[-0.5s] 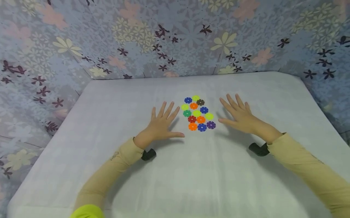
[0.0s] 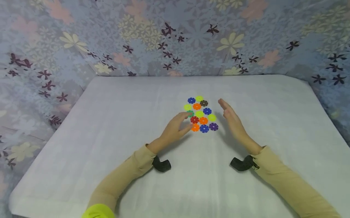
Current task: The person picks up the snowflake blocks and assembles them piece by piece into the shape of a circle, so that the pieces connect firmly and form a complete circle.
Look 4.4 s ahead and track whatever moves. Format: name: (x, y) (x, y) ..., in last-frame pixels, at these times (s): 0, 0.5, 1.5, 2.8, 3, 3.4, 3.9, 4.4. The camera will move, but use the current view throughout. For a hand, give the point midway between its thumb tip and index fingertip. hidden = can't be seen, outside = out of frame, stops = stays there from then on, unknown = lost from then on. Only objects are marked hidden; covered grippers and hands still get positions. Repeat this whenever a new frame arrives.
left hand: (197, 121) (199, 131) (195, 127) (197, 128) (197, 129) (197, 131) stops
right hand: (225, 106) (210, 129) (207, 136) (210, 128) (208, 129) stops

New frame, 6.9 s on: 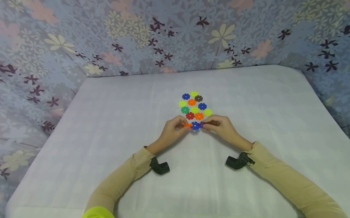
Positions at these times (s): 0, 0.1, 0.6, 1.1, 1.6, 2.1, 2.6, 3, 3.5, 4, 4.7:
orange snowflake block: (188, 125) (187, 124) (187, 124) (186, 133) (182, 134) (177, 133) stops
blue snowflake block: (196, 126) (195, 124) (194, 125) (190, 128) (186, 128) (180, 126) stops
purple snowflake block: (202, 125) (202, 123) (201, 123) (196, 124) (189, 123) (183, 121) stops
red snowflake block: (190, 116) (190, 116) (190, 116) (190, 116) (190, 116) (190, 122) (190, 123) (192, 118) (191, 118) stops
left hand: (193, 126) (193, 125) (194, 126) (194, 125) (192, 123) (185, 121) stops
right hand: (207, 125) (208, 124) (209, 124) (206, 121) (199, 120) (195, 121) (194, 121) (197, 119) (197, 119) (197, 122) (201, 116)

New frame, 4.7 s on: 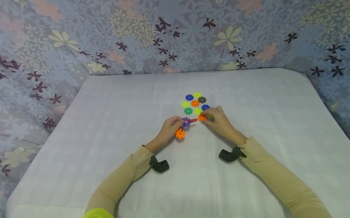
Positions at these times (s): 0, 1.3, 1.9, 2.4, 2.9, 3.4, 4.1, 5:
orange snowflake block: (180, 134) (181, 134) (180, 135) (182, 140) (179, 148) (178, 147) (181, 148) (184, 150)
blue snowflake block: (183, 127) (183, 128) (183, 128) (183, 132) (181, 141) (180, 141) (181, 141) (184, 142)
purple snowflake block: (186, 122) (186, 122) (187, 123) (186, 128) (183, 136) stops
red snowflake block: (193, 121) (193, 121) (193, 122) (190, 122) (188, 129) stops
orange snowflake block: (202, 118) (201, 119) (199, 120) (196, 119) (193, 125) stops
yellow snowflake block: (211, 116) (211, 116) (211, 116) (211, 116) (211, 116) (211, 115) (203, 116) (198, 123)
right hand: (205, 118) (207, 117) (206, 119) (204, 118) (202, 125) (214, 112) (209, 117) (205, 123)

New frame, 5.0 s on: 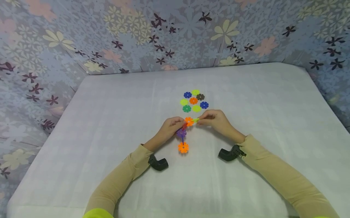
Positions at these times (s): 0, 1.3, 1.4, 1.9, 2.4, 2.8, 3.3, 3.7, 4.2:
orange snowflake block: (183, 148) (182, 147) (182, 147) (185, 146) (186, 145) (186, 145) (185, 146) (185, 147) (191, 153)
blue snowflake block: (183, 140) (180, 140) (180, 140) (182, 139) (183, 139) (183, 138) (182, 139) (181, 141) (187, 147)
purple snowflake block: (182, 133) (177, 133) (177, 133) (178, 133) (179, 132) (179, 132) (178, 132) (178, 134) (182, 141)
red snowflake block: (185, 126) (181, 126) (180, 126) (180, 126) (180, 125) (180, 125) (180, 125) (181, 127) (182, 134)
orange snowflake block: (189, 122) (185, 120) (185, 121) (185, 121) (184, 120) (184, 120) (184, 120) (185, 122) (183, 128)
yellow snowflake block: (196, 121) (191, 118) (191, 121) (191, 118) (191, 117) (191, 117) (190, 117) (191, 119) (187, 122)
green snowflake block: (186, 108) (188, 113) (187, 114) (196, 119) (199, 114) (198, 115) (196, 115) (196, 117) (192, 117)
right hand: (203, 121) (194, 118) (194, 119) (196, 120) (203, 113) (203, 113) (203, 115) (202, 117) (198, 115)

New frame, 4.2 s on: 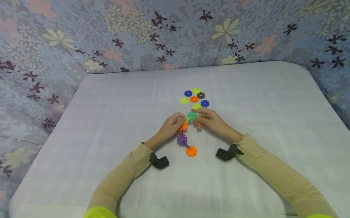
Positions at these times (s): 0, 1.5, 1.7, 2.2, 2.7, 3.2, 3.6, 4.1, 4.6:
yellow snowflake block: (197, 107) (200, 113) (198, 114) (195, 115) (194, 116) stops
right hand: (199, 115) (204, 114) (204, 114) (201, 117) (201, 117) (201, 118) (201, 120) (200, 121) (209, 112)

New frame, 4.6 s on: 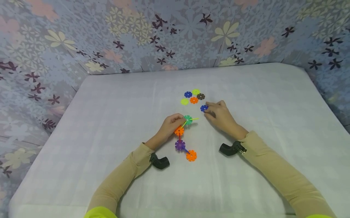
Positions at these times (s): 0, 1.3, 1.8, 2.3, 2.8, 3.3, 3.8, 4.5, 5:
orange snowflake block: (191, 156) (194, 152) (193, 153) (194, 153) (204, 151) stops
blue snowflake block: (186, 151) (188, 147) (188, 147) (189, 149) (197, 150) stops
purple snowflake block: (180, 145) (182, 142) (182, 142) (182, 145) (190, 150) stops
red snowflake block: (179, 138) (181, 135) (181, 136) (180, 138) (184, 145) (184, 148) stops
orange snowflake block: (179, 131) (179, 129) (179, 129) (179, 131) (180, 140) (179, 142) stops
yellow snowflake block: (184, 124) (182, 122) (182, 122) (183, 123) (180, 132) (178, 135) stops
green snowflake block: (188, 120) (186, 117) (186, 117) (186, 119) (180, 127) (177, 129) stops
yellow snowflake block: (195, 119) (193, 115) (193, 116) (192, 117) (184, 122) (181, 122) stops
blue snowflake block: (204, 108) (200, 113) (199, 114) (197, 115) (189, 117) (185, 118) stops
yellow snowflake block: (184, 102) (184, 102) (184, 102) (184, 102) (184, 102) (184, 102) (183, 102) (189, 109) (191, 113)
right hand: (208, 113) (206, 112) (206, 115) (202, 115) (197, 116) (194, 118) (191, 109) (191, 111) (195, 112)

